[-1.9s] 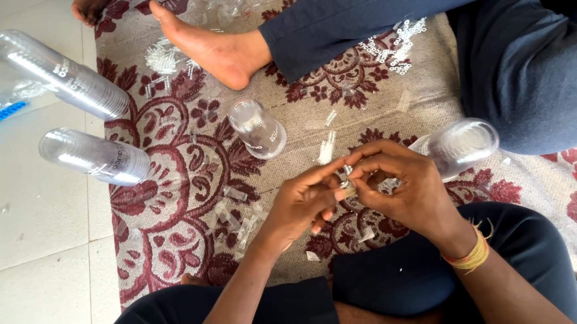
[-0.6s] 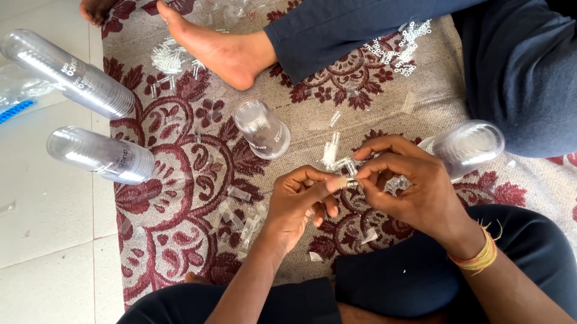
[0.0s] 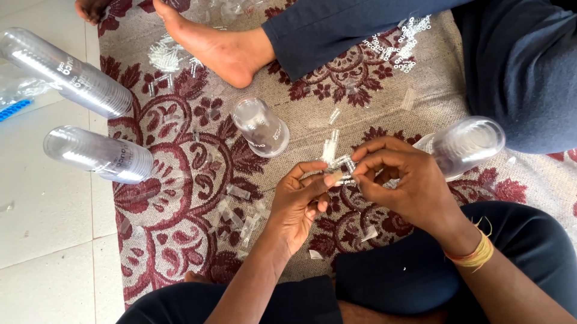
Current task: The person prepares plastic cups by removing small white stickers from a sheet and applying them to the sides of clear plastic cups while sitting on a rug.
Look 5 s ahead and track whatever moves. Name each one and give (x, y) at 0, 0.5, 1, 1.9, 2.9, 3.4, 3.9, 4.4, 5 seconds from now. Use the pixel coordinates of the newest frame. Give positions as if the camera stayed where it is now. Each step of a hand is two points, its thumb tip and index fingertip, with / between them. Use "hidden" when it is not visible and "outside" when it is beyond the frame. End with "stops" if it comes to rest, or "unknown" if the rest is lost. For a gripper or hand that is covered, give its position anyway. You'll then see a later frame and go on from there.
left hand: (330, 178)/(328, 168) (335, 185)/(341, 170) (345, 198)/(359, 173) (340, 194)/(348, 174) (332, 185)/(342, 180) (329, 181)/(339, 169) (328, 183)/(339, 179) (330, 182)/(337, 184) (335, 187)/(334, 188)

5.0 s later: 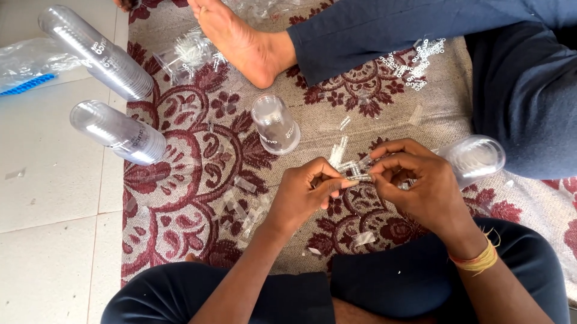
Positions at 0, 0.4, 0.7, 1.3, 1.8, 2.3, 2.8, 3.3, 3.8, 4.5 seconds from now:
clear plastic cup: (275, 123) (275, 123) (275, 123) (275, 123) (275, 123) (275, 123) (275, 123) (275, 123) (260, 131) (271, 154)
small white text sticker: (360, 178) (358, 178) (358, 178) (359, 178) (361, 176) (377, 153) (373, 126) (362, 157) (360, 155) hidden
left hand: (344, 183)/(342, 183) (342, 182)/(347, 176) (342, 180)/(343, 180) (345, 182)/(339, 183) (345, 181)/(338, 181) (339, 182)/(346, 178) (313, 213)/(336, 189) (285, 176)/(285, 175) (275, 130)/(261, 86) (263, 149)/(245, 123)
right hand: (377, 179)/(372, 169) (376, 180)/(371, 169) (376, 181)/(371, 170) (376, 186)/(371, 173) (376, 186)/(372, 174) (398, 156)/(387, 150) (384, 129)/(382, 128) (372, 161)/(369, 156) (372, 159)/(368, 154) (325, 136)/(346, 107)

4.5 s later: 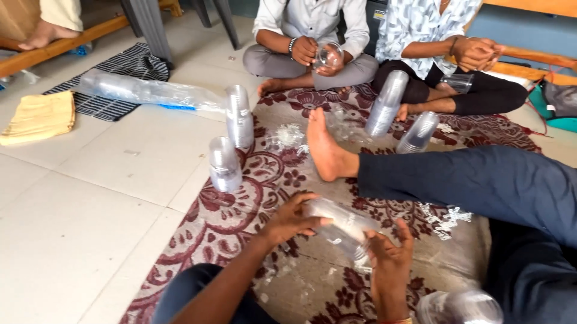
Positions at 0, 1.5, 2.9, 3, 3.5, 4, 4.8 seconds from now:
clear plastic cup: (341, 227) (398, 255) (393, 249) (394, 250) (398, 247) stops
left hand: (327, 221)/(315, 196) (392, 288)/(368, 247) (393, 273)/(368, 231) (393, 272)/(370, 230) (391, 275)/(376, 238) (392, 279)/(374, 235) (383, 250)/(374, 238)
right hand: (373, 234)/(395, 221) (420, 255)/(466, 248) (436, 263)/(403, 269) (437, 263)/(403, 270) (442, 261)/(408, 266) (438, 261)/(407, 268) (436, 261)/(408, 268)

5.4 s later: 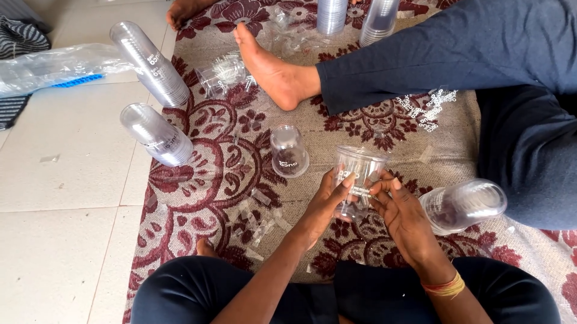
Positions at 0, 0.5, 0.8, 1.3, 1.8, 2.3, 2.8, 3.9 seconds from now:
clear plastic cup: (357, 182) (356, 181) (356, 181) (356, 181) (352, 180) (341, 177) (342, 180) (349, 191)
small white text sticker: (361, 192) (361, 190) (361, 190) (360, 189) (355, 188) (341, 182) (344, 183) (352, 191)
left hand: (344, 183)/(339, 168) (341, 181)/(340, 168) (342, 181)/(341, 168) (343, 179)/(340, 166) (355, 190)/(339, 167) (350, 184)/(330, 163) (349, 184)/(324, 163) (334, 177)/(341, 173)
right hand: (399, 180)/(373, 195) (400, 180)/(372, 194) (400, 180)/(371, 193) (400, 180)/(369, 192) (398, 182)/(366, 182) (387, 195)/(359, 185) (391, 189)/(376, 172) (362, 201)/(367, 190)

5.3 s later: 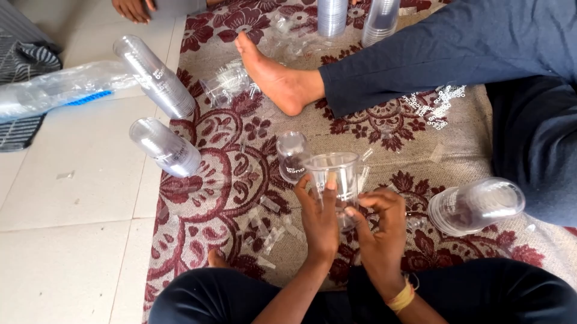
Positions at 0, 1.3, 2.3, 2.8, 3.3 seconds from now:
left hand: (328, 186)/(314, 175) (331, 181)/(313, 174) (346, 191)/(321, 175) (349, 194)/(326, 177) (331, 186)/(313, 175)
right hand: (349, 212)/(359, 204) (342, 219)/(342, 215) (361, 203)/(369, 200) (363, 203)/(370, 199) (350, 215)/(352, 204)

